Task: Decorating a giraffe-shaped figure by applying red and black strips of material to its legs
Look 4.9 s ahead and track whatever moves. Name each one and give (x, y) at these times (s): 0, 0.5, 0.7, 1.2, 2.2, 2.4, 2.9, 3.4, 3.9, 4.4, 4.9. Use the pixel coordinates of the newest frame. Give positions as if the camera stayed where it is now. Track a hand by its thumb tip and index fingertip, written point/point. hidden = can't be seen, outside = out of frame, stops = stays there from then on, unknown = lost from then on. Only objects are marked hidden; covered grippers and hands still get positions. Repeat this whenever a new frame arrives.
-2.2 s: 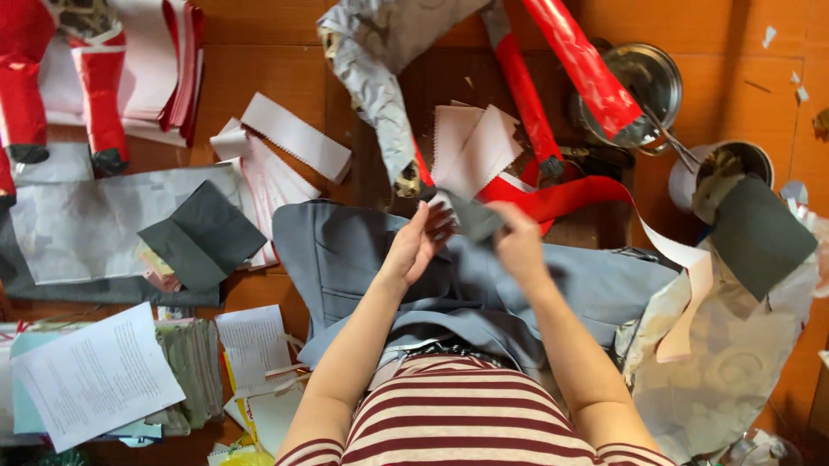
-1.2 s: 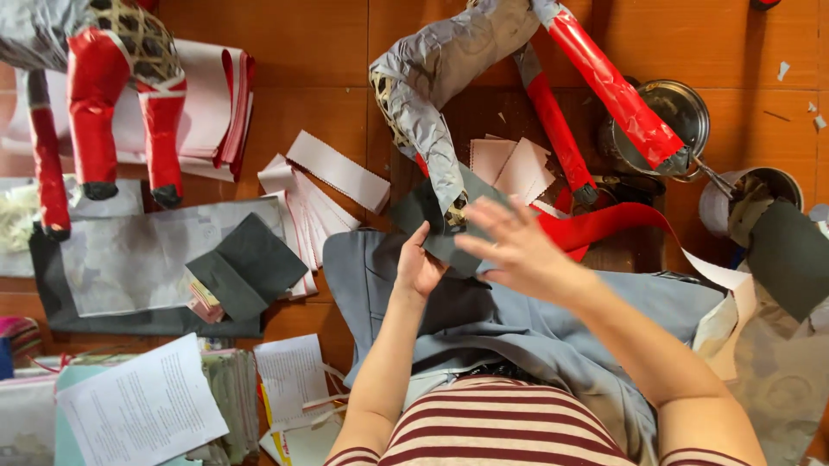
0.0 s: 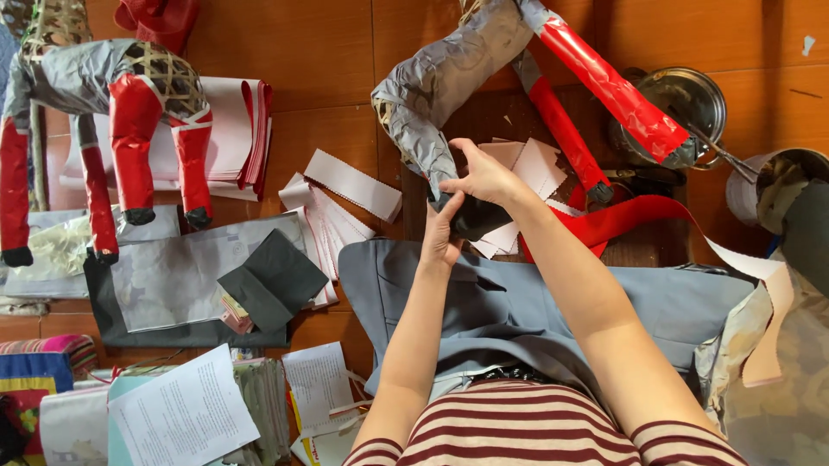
giraffe figure with grey body and three red legs: (447, 75) (445, 74) (442, 77) (444, 70) (444, 64) (450, 65) (440, 69) (446, 56) (428, 76) stops
black paper square: (474, 215) (473, 214) (479, 213) (471, 210) (475, 208) (462, 219) (429, 210) (420, 201) (436, 198) stops
black paper square: (808, 236) (808, 236) (808, 236) (808, 236) (808, 236) (808, 236) (808, 236) outside (797, 177) (491, 251) (443, 231)
left hand: (459, 188)/(444, 180) (458, 188)/(434, 178) (463, 188)/(439, 177) (464, 183)/(460, 181) (437, 166)/(410, 165) (436, 168)/(424, 166) (426, 161)/(447, 177) (410, 161)/(432, 180) (403, 172)/(365, 166) (470, 249)/(470, 245) (410, 227)/(432, 224)
right hand: (436, 189)/(450, 144) (464, 185)/(476, 163) (508, 195)/(521, 159) (464, 196)/(476, 189) (463, 169)/(461, 161) (458, 172)/(461, 153) (422, 164)/(432, 132) (749, 222)/(775, 224) (744, 221)/(751, 228) (511, 233)/(520, 210) (483, 205)/(489, 165)

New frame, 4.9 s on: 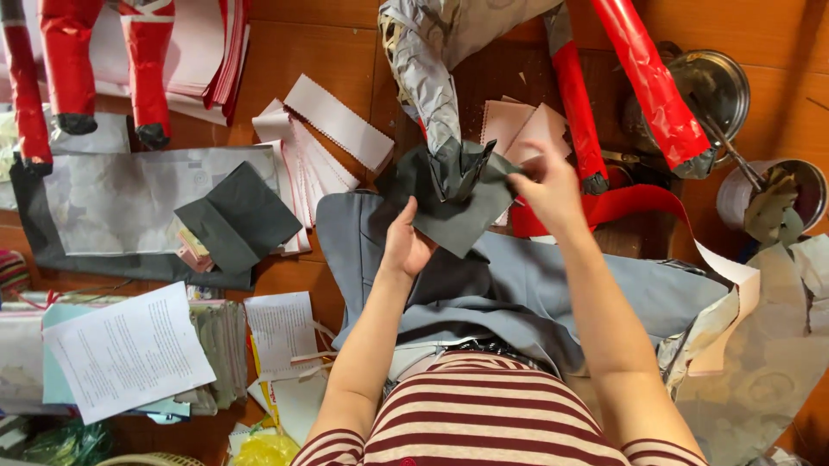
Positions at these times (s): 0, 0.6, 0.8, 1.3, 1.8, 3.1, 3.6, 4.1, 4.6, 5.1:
black paper square: (456, 210) (444, 187) (444, 191) (468, 186) (480, 186) (463, 190) (455, 183) stops
left hand: (415, 196)/(439, 196) (447, 198)/(441, 189) (449, 184)/(445, 185) (458, 156)/(432, 139) (468, 149)/(430, 128) (471, 156)/(457, 143) (466, 154)/(454, 149) (464, 157)/(456, 150) (459, 158)/(453, 160) (460, 159)/(455, 164)
right hand: (501, 186)/(516, 143) (452, 167)/(459, 160) (450, 153)/(460, 135) (444, 147)/(462, 107) (506, 146)/(506, 123) (461, 165)/(472, 141) (457, 126)/(463, 131) (476, 130)/(493, 108) (526, 210)/(526, 205) (559, 224)/(554, 222)

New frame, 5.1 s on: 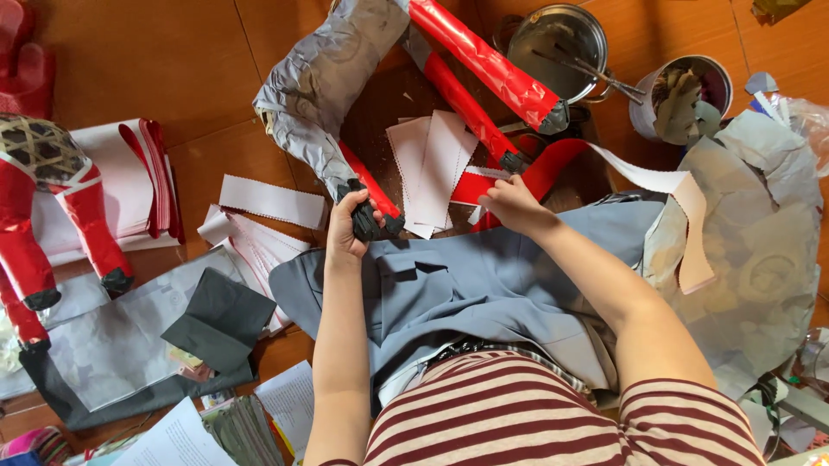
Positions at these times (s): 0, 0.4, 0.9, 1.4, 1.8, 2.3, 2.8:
short red paper strip: (477, 189) (477, 193) (475, 196) (473, 184) (477, 173) (534, 59) hidden
long red strip with white backing: (570, 149) (570, 149) (570, 149) (577, 178) (578, 177) (615, 176) (615, 176)
right hand: (496, 206)/(492, 205) (497, 212)/(496, 211) (494, 202)/(496, 207) (484, 176)/(482, 172) (481, 171)/(484, 172) (552, 63)/(558, 33) (501, 76)/(504, 74)

